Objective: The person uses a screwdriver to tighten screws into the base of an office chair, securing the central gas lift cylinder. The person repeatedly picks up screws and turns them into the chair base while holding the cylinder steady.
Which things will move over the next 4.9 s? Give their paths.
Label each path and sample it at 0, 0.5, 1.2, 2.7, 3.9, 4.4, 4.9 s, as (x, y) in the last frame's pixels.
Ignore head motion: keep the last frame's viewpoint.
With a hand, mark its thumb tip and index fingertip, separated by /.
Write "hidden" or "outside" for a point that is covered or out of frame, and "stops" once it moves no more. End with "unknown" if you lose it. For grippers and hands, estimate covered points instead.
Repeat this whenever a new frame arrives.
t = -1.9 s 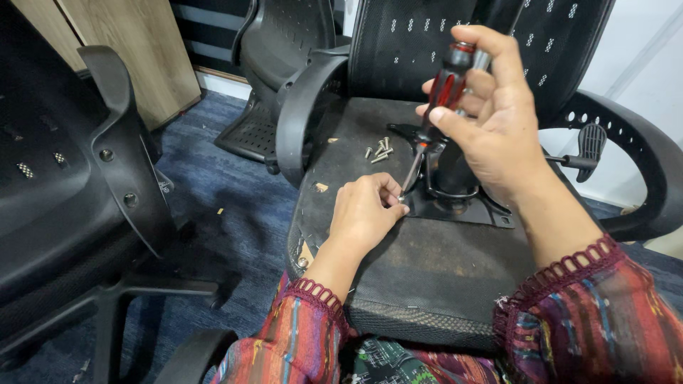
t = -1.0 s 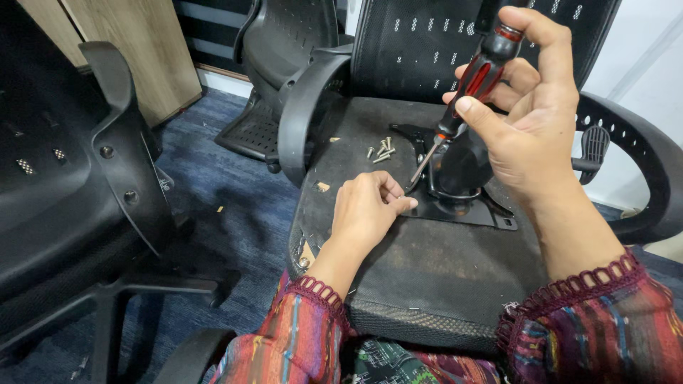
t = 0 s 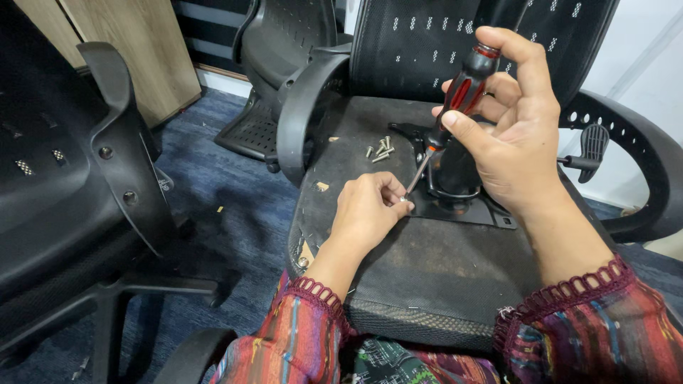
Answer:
red and black screwdriver: (450, 117) (445, 123) (446, 118) (452, 117) (476, 107) (471, 114) (470, 115)
right hand: (443, 113)/(482, 35) (444, 130)/(472, 54) (437, 121)/(481, 43) (454, 121)/(494, 44) (463, 111)/(532, 36) (458, 118)/(521, 46) (458, 118)/(520, 48)

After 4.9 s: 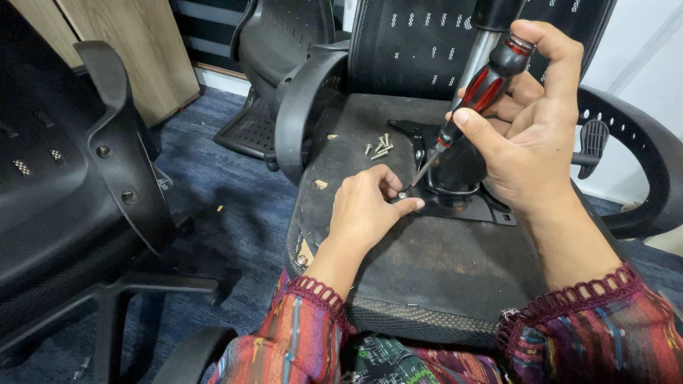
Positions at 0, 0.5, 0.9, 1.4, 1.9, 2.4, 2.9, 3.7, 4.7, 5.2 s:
red and black screwdriver: (470, 109) (469, 109) (458, 115) (458, 115) (459, 115) (451, 120) (445, 117) (447, 116) (455, 121) (455, 123)
right hand: (457, 112)/(520, 40) (454, 112)/(518, 37) (443, 121)/(501, 46) (441, 120)/(501, 49) (441, 121)/(501, 49) (438, 128)/(491, 50) (444, 124)/(483, 41) (441, 119)/(496, 47) (438, 108)/(491, 49) (457, 84)/(496, 53)

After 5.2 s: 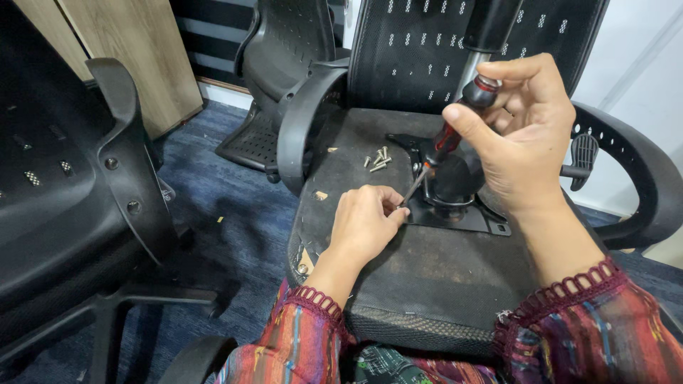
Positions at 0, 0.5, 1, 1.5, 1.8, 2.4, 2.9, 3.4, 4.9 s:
red and black screwdriver: (448, 139) (440, 138) (437, 137) (437, 140) (437, 140) (433, 140) stops
right hand: (450, 104)/(484, 76) (440, 113)/(474, 81) (454, 119)/(474, 83) (452, 115)/(471, 78) (436, 109)/(468, 81) (431, 117)/(463, 78) (447, 114)/(459, 82) (441, 118)/(458, 83) (437, 115)/(458, 80)

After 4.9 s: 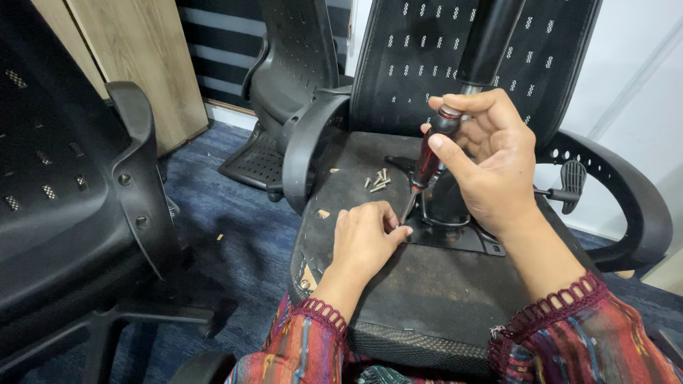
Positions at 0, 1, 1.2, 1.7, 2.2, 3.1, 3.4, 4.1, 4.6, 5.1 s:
right hand: (433, 141)/(451, 110) (419, 143)/(453, 118) (431, 144)/(449, 110) (420, 142)/(461, 116) (431, 131)/(445, 110) (437, 123)/(465, 112) (450, 129)/(444, 111) (437, 133)/(439, 106) (445, 135)/(439, 104) (427, 133)/(450, 115)

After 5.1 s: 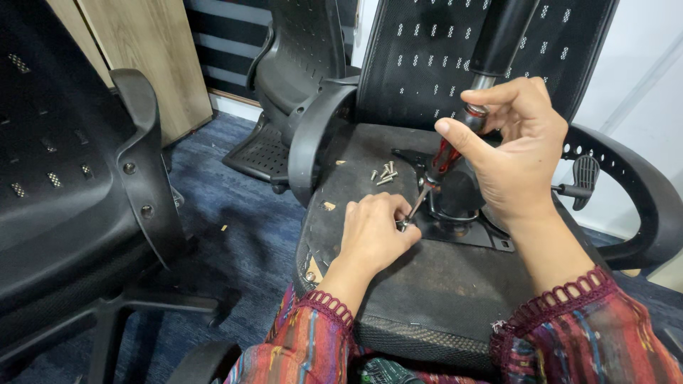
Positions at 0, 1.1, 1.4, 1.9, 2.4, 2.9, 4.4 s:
right hand: (439, 123)/(465, 105) (452, 113)/(460, 94) (453, 122)/(470, 105) (444, 118)/(468, 110) (446, 112)/(452, 93) (459, 116)/(457, 96) (462, 114)/(455, 100)

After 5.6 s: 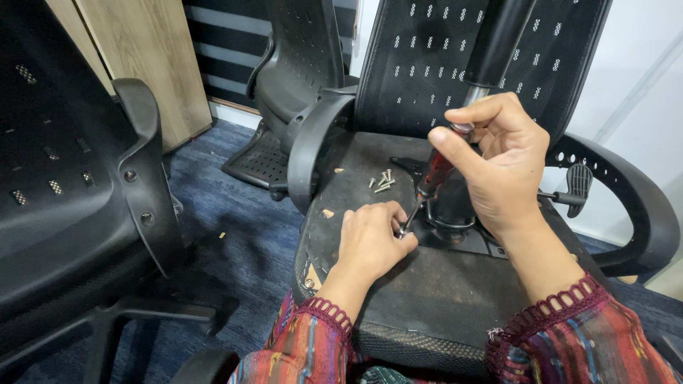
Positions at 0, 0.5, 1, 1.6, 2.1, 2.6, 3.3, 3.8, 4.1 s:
right hand: (436, 135)/(451, 123) (430, 139)/(452, 119) (445, 127)/(448, 114) (448, 121)/(447, 114) (448, 126)/(450, 119) (427, 137)/(452, 131) (429, 138)/(454, 130) (436, 133)/(457, 130) (446, 130)/(449, 129)

